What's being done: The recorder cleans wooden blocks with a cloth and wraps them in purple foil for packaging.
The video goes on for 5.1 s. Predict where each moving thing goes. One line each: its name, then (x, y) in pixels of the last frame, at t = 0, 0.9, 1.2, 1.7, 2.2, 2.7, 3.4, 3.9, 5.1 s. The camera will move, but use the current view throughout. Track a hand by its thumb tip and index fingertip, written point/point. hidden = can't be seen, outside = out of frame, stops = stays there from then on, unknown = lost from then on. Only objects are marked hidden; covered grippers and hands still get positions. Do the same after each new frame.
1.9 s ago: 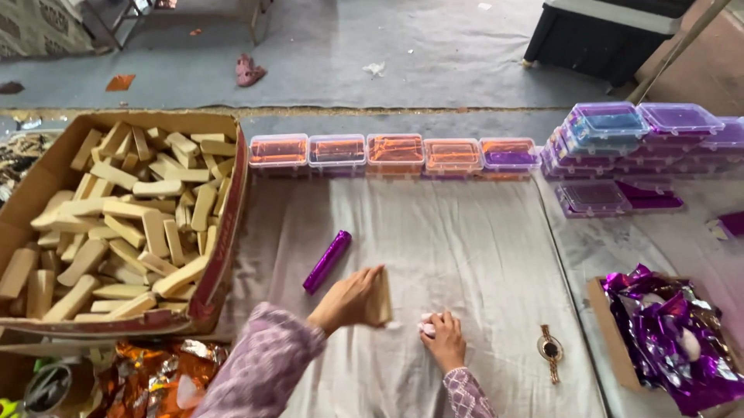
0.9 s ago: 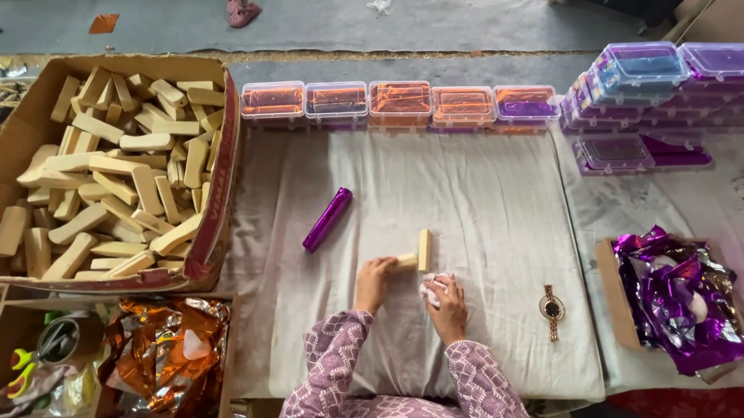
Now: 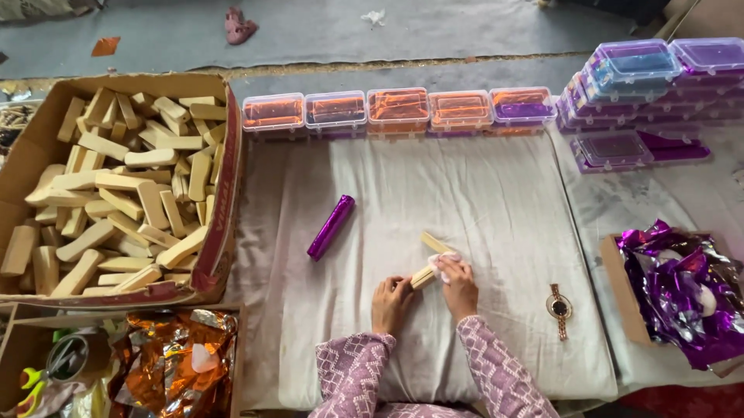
small pale pink cloth: (442, 265) (420, 282) (414, 282) (413, 286) (417, 284) (424, 280) (425, 277) (426, 278) (436, 269)
right hand: (444, 279)/(434, 263) (429, 292)/(420, 274) (423, 293)/(415, 274) (423, 297)/(415, 280) (426, 295)/(416, 277) (429, 293)/(422, 275) (431, 292)/(422, 274) (434, 291)/(423, 276) (442, 283)/(432, 265)

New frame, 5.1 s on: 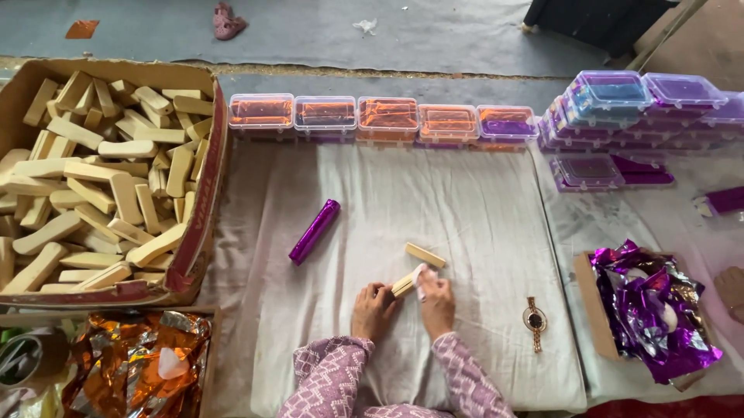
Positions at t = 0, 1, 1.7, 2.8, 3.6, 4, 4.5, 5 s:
small pale pink cloth: (420, 278) (421, 281) (396, 300) (416, 276) (402, 297) (402, 298) (407, 288) (417, 280)
right hand: (425, 292)/(416, 273) (424, 293)/(418, 273) (404, 312)/(394, 289) (422, 292)/(413, 273) (412, 308)/(400, 289) (411, 314)/(401, 294) (419, 305)/(408, 284) (422, 296)/(414, 278)

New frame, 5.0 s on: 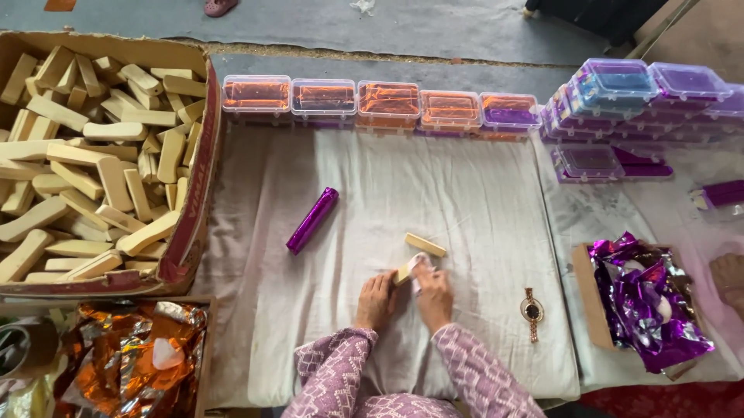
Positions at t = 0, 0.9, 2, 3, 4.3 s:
small pale pink cloth: (417, 267) (418, 264) (420, 264) (415, 269) (433, 263)
right hand: (422, 284)/(414, 265) (422, 279)/(414, 261) (423, 277)/(416, 262) (422, 284)/(412, 262) (430, 274)/(433, 255)

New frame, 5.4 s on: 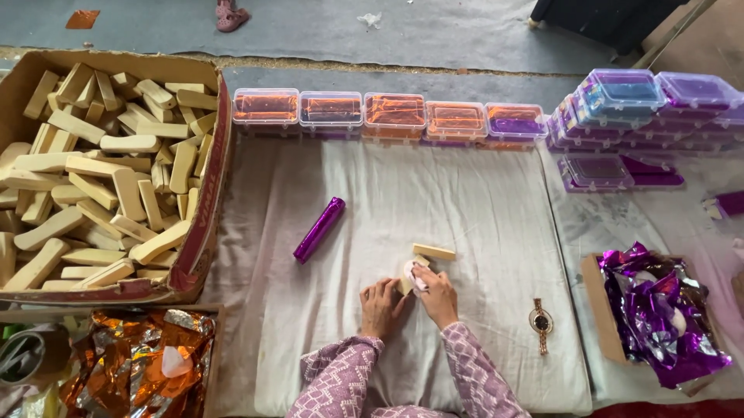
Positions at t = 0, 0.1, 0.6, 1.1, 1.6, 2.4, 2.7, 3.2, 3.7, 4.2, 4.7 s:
small pale pink cloth: (416, 274) (407, 279) (417, 276) (418, 275) (418, 274) (411, 289) (420, 273) (425, 269) (424, 270) (423, 267) (432, 273)
right hand: (417, 289)/(412, 274) (411, 294)/(405, 280) (422, 299)/(414, 280) (420, 295)/(414, 280) (418, 297)/(414, 280) (418, 305)/(412, 285) (421, 294)/(417, 276) (424, 287)/(420, 272) (425, 290)/(421, 270) (425, 288)/(418, 269) (434, 288)/(429, 271)

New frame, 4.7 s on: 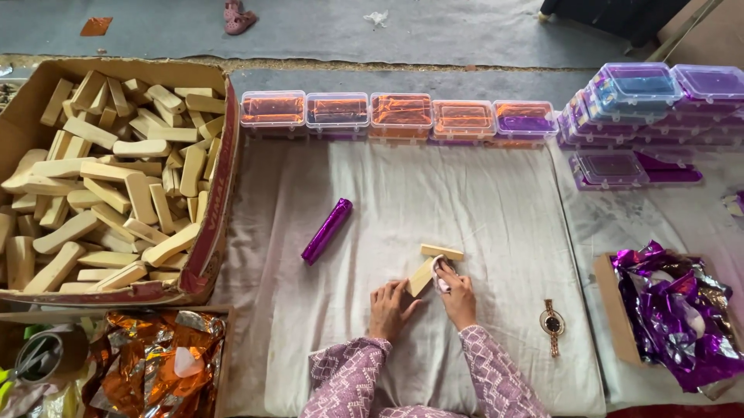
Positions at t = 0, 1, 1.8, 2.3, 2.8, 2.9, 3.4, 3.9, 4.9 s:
small pale pink cloth: (439, 272) (415, 283) (437, 268) (418, 286) (411, 289) (422, 282) (417, 282) (408, 295) (408, 294)
left hand: (417, 300)/(404, 277) (413, 296)/(403, 276) (411, 296)/(403, 276) stops
right hand: (442, 288)/(437, 270) (429, 302)/(415, 281) (443, 289)/(431, 266) (429, 302)/(417, 279) (427, 309)/(411, 284) (436, 301)/(422, 276) (430, 302)/(417, 279) (421, 309)/(409, 287) (422, 308)/(409, 287)

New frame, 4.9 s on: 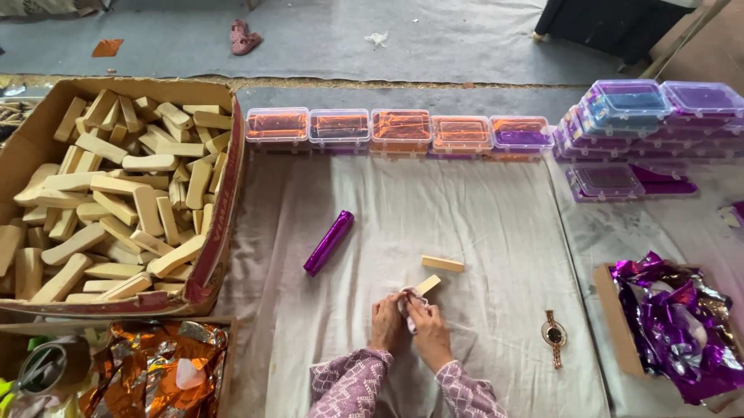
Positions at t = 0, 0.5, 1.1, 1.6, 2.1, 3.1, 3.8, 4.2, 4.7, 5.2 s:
small pale pink cloth: (408, 307) (408, 307) (408, 308) (440, 288) (428, 307) (430, 293) (416, 312) stops
right hand: (422, 321)/(409, 299) (420, 321)/(412, 297) (422, 324)/(408, 301) (443, 312)/(436, 285) (434, 322)/(425, 300) (436, 316)/(428, 296) (425, 326)/(417, 307) stops

